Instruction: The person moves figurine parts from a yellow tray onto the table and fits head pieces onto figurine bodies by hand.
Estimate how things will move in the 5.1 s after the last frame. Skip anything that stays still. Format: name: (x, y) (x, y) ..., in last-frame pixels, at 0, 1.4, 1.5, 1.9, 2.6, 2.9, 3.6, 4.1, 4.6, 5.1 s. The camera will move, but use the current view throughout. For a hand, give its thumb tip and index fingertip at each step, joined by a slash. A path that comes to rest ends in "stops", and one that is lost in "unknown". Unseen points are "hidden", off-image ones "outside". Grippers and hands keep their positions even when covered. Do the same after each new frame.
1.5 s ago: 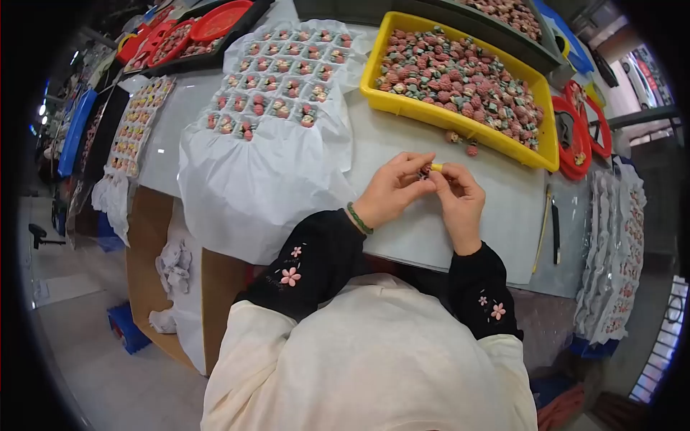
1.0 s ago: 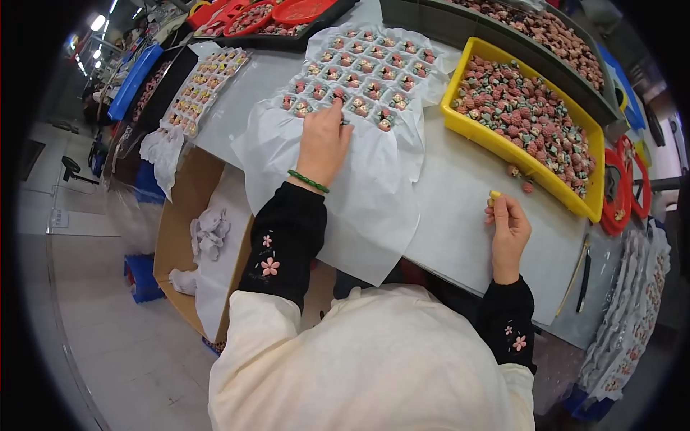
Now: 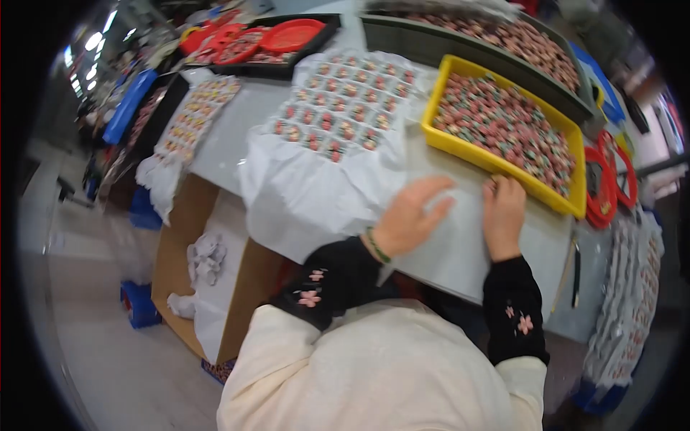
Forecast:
small pink and green figurine: hidden (464, 205) (466, 205) (454, 217) (449, 201) (458, 200) (453, 204) hidden hidden hidden
small pink and green figurine: hidden hidden (507, 187) (476, 200) (468, 203) (473, 208) (461, 205) (420, 184) (385, 167) (356, 155)
left hand: (446, 202)/(449, 184) (462, 197)/(469, 189) (462, 197)/(470, 189) (464, 195)/(474, 195) (465, 210)/(470, 190) (463, 199)/(469, 186) (460, 217)/(466, 187) (372, 169)/(364, 146) (388, 180)/(358, 145) (507, 153)/(481, 104)
right hand: (489, 186)/(497, 177) (495, 197)/(511, 188) (500, 194)/(515, 186) (488, 200)/(484, 189) (473, 215)/(483, 195) (482, 210)/(485, 199) (494, 206)/(482, 198) (493, 205)/(480, 203) (485, 215)/(478, 207) (527, 153)/(553, 132)

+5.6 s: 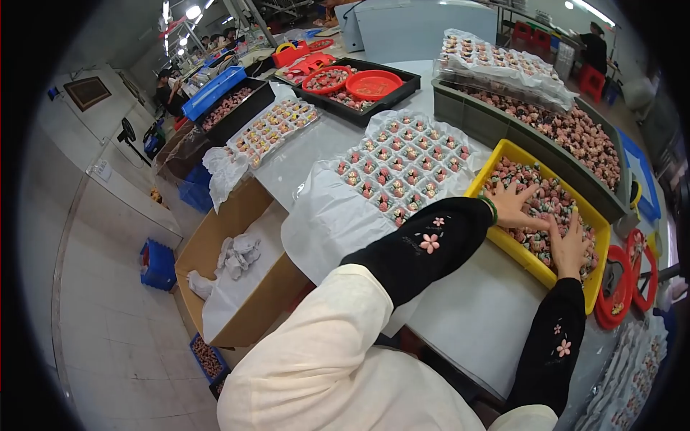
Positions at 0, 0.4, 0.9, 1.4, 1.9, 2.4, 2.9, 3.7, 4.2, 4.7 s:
handful of pink figurines: hidden (547, 214) (557, 214) (563, 221) (562, 273) (520, 282) (512, 293) stops
left hand: (543, 230)/(533, 185) (547, 232)/(543, 194) (554, 199)/(544, 193) (565, 194)/(561, 199) (556, 256)/(554, 248) (520, 275)/(520, 257) (503, 280)/(507, 260) (530, 252)/(527, 205) (532, 251)/(533, 204) (533, 253)/(535, 204)
right hand: (551, 220)/(575, 212) (551, 211)/(571, 210) (562, 198)/(567, 204) (573, 203)/(570, 193) (559, 267)/(562, 252) (525, 280)/(528, 271) (522, 286)/(530, 274) (534, 232)/(558, 212) (542, 224)/(560, 216) (538, 220)/(554, 212)

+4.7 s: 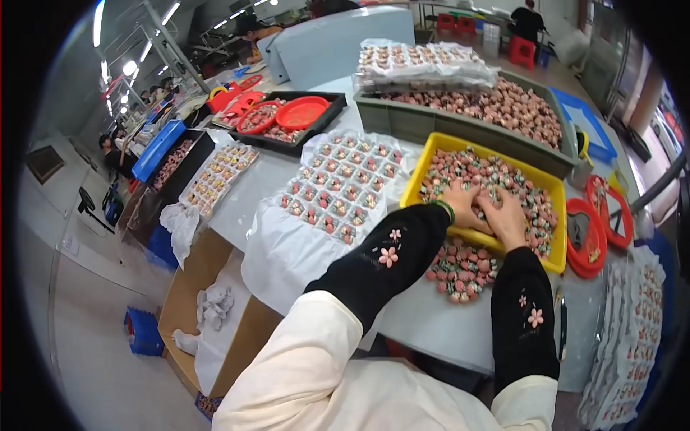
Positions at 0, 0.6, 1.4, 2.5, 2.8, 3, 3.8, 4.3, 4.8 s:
handful of pink figurines: (482, 205) (480, 204) (485, 198) (513, 186) (521, 185) (527, 225) (508, 267) (504, 274) (487, 279)
left hand: (485, 232)/(476, 185) (483, 230)/(472, 188) (494, 203)/(479, 182) (523, 178)/(520, 175) (536, 182)/(532, 176) (546, 223)/(545, 215) (513, 278)/(516, 259) (497, 303)/(510, 280) (468, 316)/(463, 258)
right hand: (481, 200)/(497, 187) (477, 200)/(498, 189) (493, 190)/(500, 188) (531, 184)/(525, 179) (541, 186)/(536, 175) (552, 228)/(549, 216) (520, 277)/(524, 268) (508, 285)/(525, 268) (494, 286)/(519, 270)

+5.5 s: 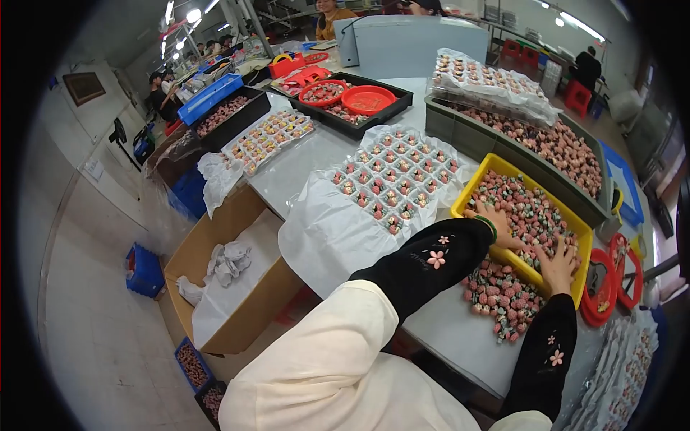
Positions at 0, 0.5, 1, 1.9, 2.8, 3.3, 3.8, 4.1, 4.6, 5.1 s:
handful of pink figurines: hidden (533, 237) (535, 243) (529, 235) (531, 252) (476, 265) (478, 275) (475, 276) (466, 291) (466, 291)
handful of pink figurines: hidden hidden hidden hidden hidden hidden hidden hidden (543, 217) (533, 202)
left hand: (522, 246)/(500, 212) (529, 264)/(518, 223) (539, 230)/(516, 213) (537, 211)/(528, 217) (529, 246)/(533, 235) (477, 260)/(476, 248) (471, 257)/(470, 245) (464, 274)/(458, 253) (535, 199)/(528, 180) (531, 186)/(522, 176)
right hand: (543, 246)/(567, 236) (541, 237)/(562, 231) (549, 229)/(557, 231) (542, 223)/(546, 223) (531, 250)/(542, 241) (488, 271)/(496, 263) (472, 317)/(486, 292) (476, 319)/(494, 295) (551, 220)/(568, 204) (535, 198)/(546, 190)

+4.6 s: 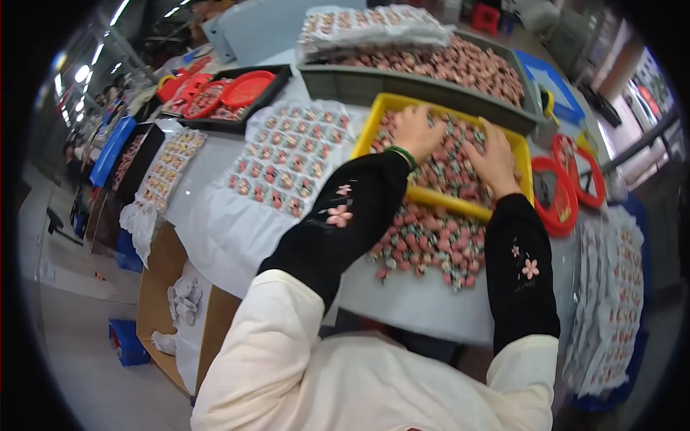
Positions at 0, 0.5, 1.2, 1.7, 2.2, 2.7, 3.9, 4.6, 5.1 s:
handful of pink figurines: (457, 142) (444, 129) (446, 127) (448, 123) (451, 115) (449, 190) (422, 256) hidden hidden
left hand: (441, 126)/(428, 108) (435, 113)/(424, 105) (439, 113)/(431, 121) (436, 112)/(435, 123) (450, 104)/(451, 109) (447, 177)/(451, 181) (409, 295)/(396, 251) (223, 227)/(215, 212) (192, 228)/(181, 219)
right hand: (468, 142)/(483, 119) (444, 124)/(456, 112) (445, 126)/(451, 119) (448, 115)/(454, 111) (454, 106)/(449, 104) (461, 169)/(454, 157) (449, 269)/(465, 254) (465, 264)/(476, 252) (422, 281)/(425, 271)

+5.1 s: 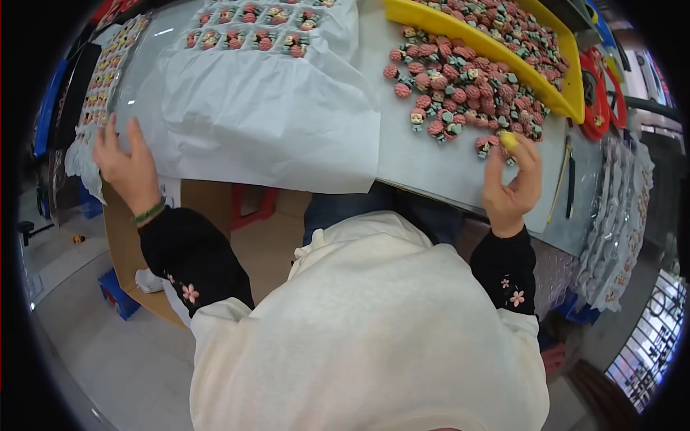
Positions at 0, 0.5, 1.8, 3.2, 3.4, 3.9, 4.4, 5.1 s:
small pink and green figurine: hidden hidden (431, 86) (416, 102) (317, 71) (154, 67) (159, 64) (169, 59)
small pink and green figurine: hidden hidden hidden (446, 135) (426, 119) hidden hidden (167, 66)
left hand: (134, 118)/(118, 115) (407, 106)/(408, 94) (401, 95)/(415, 92) (414, 115)/(419, 90) (426, 137)/(436, 98) (172, 59)/(165, 48) (194, 66)/(175, 56) (368, 75)/(364, 61)
right hand: (498, 149)/(511, 138) (426, 129)/(435, 108) (442, 95)/(447, 72) (444, 130)/(443, 117) (431, 121)/(432, 113) (458, 117)/(430, 116) (462, 128)/(439, 127) (396, 77)/(398, 52)

